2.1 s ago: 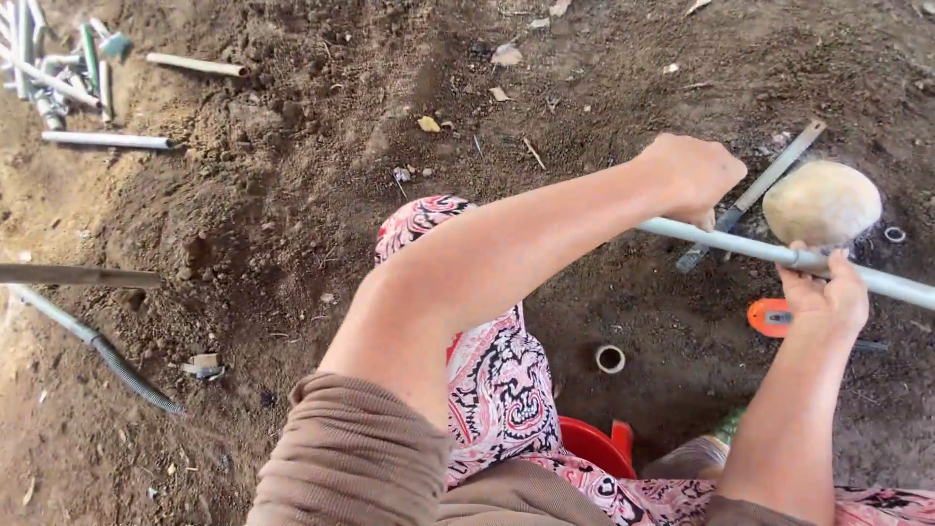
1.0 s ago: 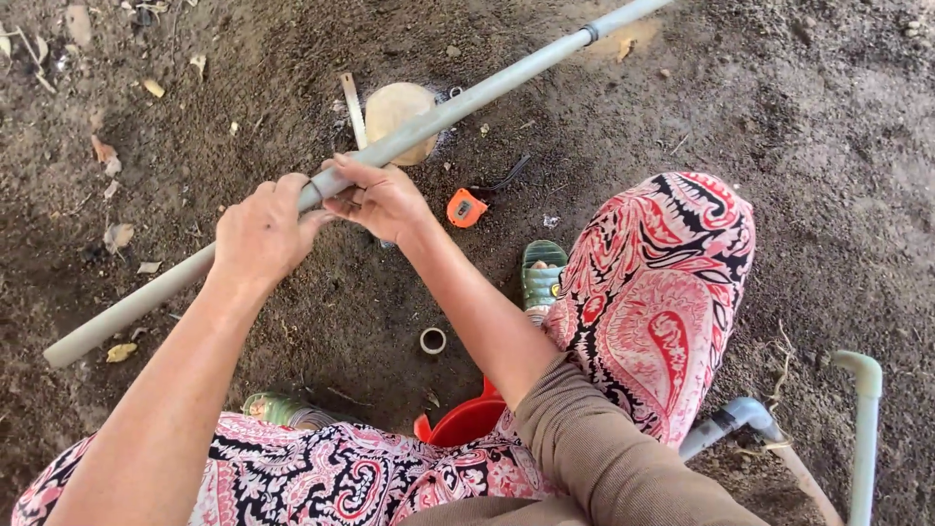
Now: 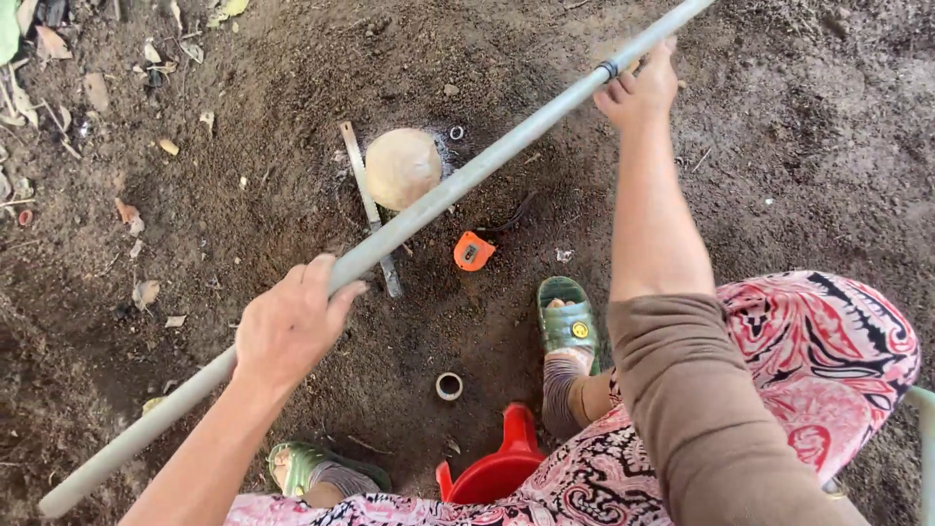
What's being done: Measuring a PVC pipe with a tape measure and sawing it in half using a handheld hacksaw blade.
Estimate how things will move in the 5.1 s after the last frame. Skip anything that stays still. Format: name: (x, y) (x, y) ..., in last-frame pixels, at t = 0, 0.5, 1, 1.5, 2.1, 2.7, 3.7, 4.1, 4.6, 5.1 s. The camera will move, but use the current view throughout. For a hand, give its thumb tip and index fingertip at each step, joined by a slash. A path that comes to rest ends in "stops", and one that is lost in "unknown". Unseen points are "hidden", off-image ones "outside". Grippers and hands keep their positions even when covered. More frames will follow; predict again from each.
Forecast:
long grey PVC pipe with bent pinkish end: (562, 102) (546, 108) (495, 79) (447, 157) (446, 152) (404, 221) (319, 239) (292, 254) (258, 302) (260, 339)
bent beige pipe with blue elbow: hidden hidden hidden hidden hidden hidden hidden (770, 89) (684, 113) (757, 84)
left hand: (362, 285)/(329, 265) (299, 318)/(276, 304) (212, 374)/(186, 357) (165, 407)/(141, 390) (162, 386)/(138, 365) (130, 416)/(127, 398) (267, 279)/(272, 257) (260, 288)/(256, 271) (224, 350)/(218, 322) (235, 380)/(228, 358)
right hand: (673, 45)/(641, 68) (592, 64)/(592, 61) outside (468, 99)/(471, 107) (446, 117)/(451, 128) (449, 143)/(456, 158) (323, 192)/(339, 198) (304, 215)/(314, 242) (424, 172)/(433, 176) (385, 263)/(401, 234)

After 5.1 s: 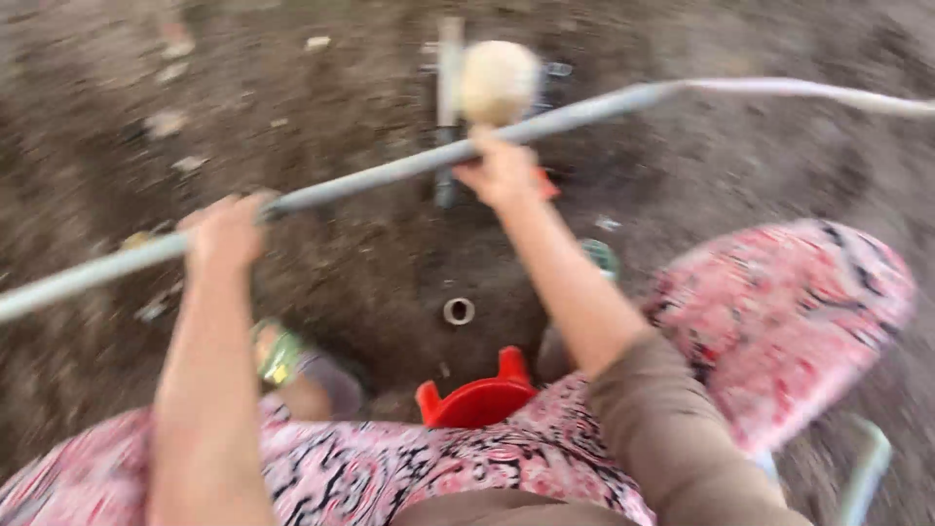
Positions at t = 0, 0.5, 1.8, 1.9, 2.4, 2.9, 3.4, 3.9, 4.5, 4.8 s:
long grey PVC pipe with bent pinkish end: (307, 197) (329, 231) (319, 243) (324, 242) (341, 247) (349, 264) (347, 270) (261, 284) (241, 296) (243, 294)
bent beige pipe with blue elbow: (898, 105) (908, 113) (869, 117) (859, 103) (812, 80) (855, 74) (875, 74) (565, 112) (324, 141) (270, 179)
left hand: (259, 233)/(260, 208) (367, 229)/(353, 184) (468, 190)/(444, 138) (501, 185)/(481, 126) (515, 182)/(496, 171) (532, 213)/(497, 199) (557, 218)/(524, 202) (476, 210)/(479, 205) (271, 231)/(269, 233) (176, 326)/(180, 332)
right hand: (459, 166)/(482, 144) (399, 180)/(420, 192) (695, 95)/(706, 91) (684, 93)/(699, 83) (766, 96)/(726, 97) (775, 64)/(765, 81) (818, 64)/(811, 74) unknown

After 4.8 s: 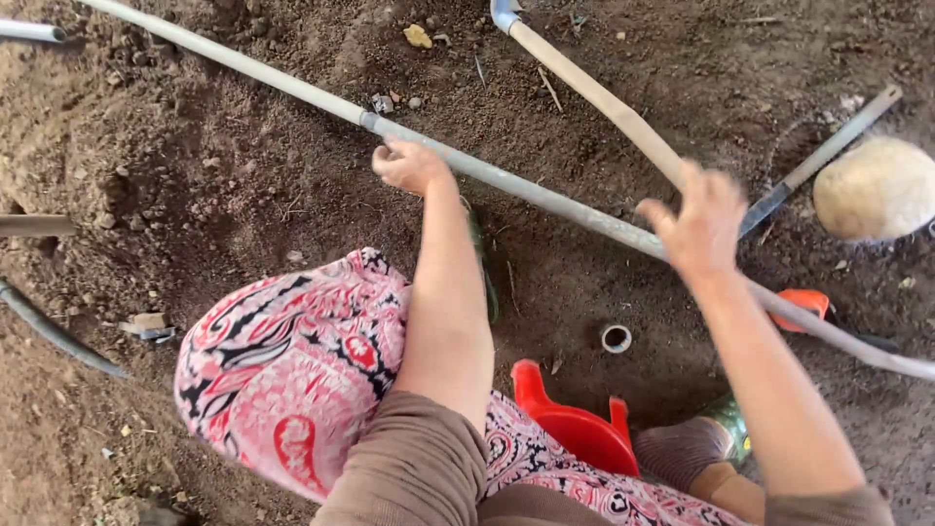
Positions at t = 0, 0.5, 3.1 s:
long grey PVC pipe with bent pinkish end: (460, 161) (443, 162) outside
left hand: (392, 140)/(385, 145) (330, 120)/(358, 121) (735, 166)/(722, 178)
right hand: (641, 210)/(677, 169) (621, 256)/(627, 234) unknown

